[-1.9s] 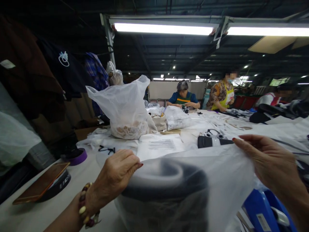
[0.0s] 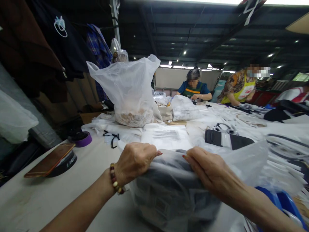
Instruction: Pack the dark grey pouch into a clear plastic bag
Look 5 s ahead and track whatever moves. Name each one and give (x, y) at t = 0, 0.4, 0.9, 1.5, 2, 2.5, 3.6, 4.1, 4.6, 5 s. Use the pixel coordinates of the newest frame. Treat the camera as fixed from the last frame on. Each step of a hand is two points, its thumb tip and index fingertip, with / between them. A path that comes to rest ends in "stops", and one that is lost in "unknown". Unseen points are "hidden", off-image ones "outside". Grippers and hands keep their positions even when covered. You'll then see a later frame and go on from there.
clear plastic bag with dark grey pouch: (176, 191) (181, 207) (180, 204) (175, 192) (163, 185) (162, 183) (161, 180) (161, 179) (164, 177) (165, 176)
left hand: (160, 152)/(150, 159) (169, 183)/(149, 177) (159, 184)/(148, 182) (148, 149)/(141, 154) outside (177, 215)/(177, 216) unknown
right hand: (186, 158)/(192, 167) (193, 175)/(209, 176) (196, 198)/(198, 177) (190, 163)/(201, 164) outside/(173, 223) outside/(171, 227) (186, 154)/(188, 155) (187, 155)/(189, 154) outside outside/(186, 219)

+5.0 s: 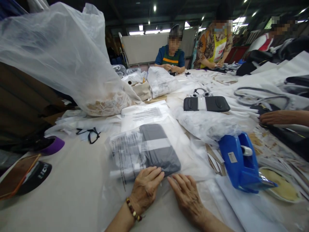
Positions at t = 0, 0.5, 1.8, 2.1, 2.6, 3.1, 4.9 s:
left hand: (158, 179)/(165, 174) (157, 177)/(164, 173) (151, 187)/(161, 174) (148, 180)/(155, 172) (129, 197)/(138, 191) (128, 176)/(127, 185) unknown
right hand: (179, 188)/(168, 180) (178, 210)/(173, 210) (163, 177)/(160, 179) (160, 168)/(163, 174) (158, 166)/(162, 172) (157, 165)/(161, 170) (265, 169)/(263, 180)

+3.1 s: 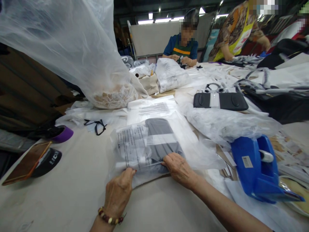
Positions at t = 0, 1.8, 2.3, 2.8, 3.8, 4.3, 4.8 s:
right hand: (163, 163)/(166, 167) (291, 180)/(286, 192) (305, 220)/(289, 219) (280, 217)/(280, 225) (163, 158)/(163, 150) (170, 174)/(158, 166) (173, 174)/(156, 168)

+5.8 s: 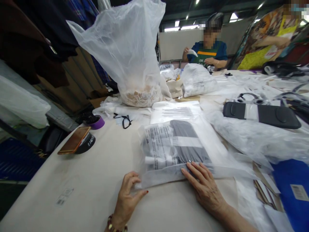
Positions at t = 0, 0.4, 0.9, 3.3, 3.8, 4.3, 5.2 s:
clear plastic bag with dark grey pouch: (174, 151) (171, 152) (171, 151) hidden hidden (169, 151) (161, 150)
left hand: (142, 185)/(139, 182) (136, 163)/(138, 168) (134, 163)/(133, 172) unknown
right hand: (197, 180)/(182, 170) (197, 179)/(183, 170) (194, 178)/(182, 171) outside outside unknown

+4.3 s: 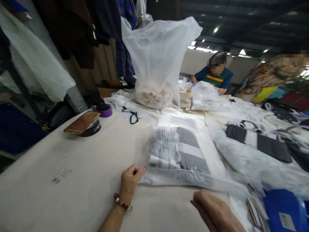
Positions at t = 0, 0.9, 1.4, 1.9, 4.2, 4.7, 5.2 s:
clear plastic bag with dark grey pouch: (176, 155) (170, 152) (172, 157) (171, 155) (161, 156) (161, 158) (161, 161)
left hand: (145, 168)/(140, 177) (142, 168)/(139, 175) (135, 177)/(128, 175) unknown

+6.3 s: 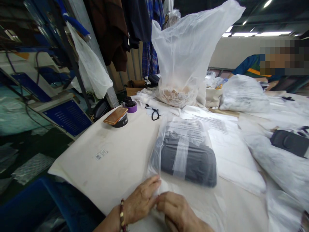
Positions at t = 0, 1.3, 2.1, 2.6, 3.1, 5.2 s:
clear plastic bag with dark grey pouch: (182, 161) (182, 159) (188, 174) (188, 174) (189, 174) hidden
left hand: (158, 197)/(164, 187) (143, 183)/(163, 178) (155, 181)/(150, 191) (158, 173)/(152, 181) (171, 187)/(178, 181) unknown

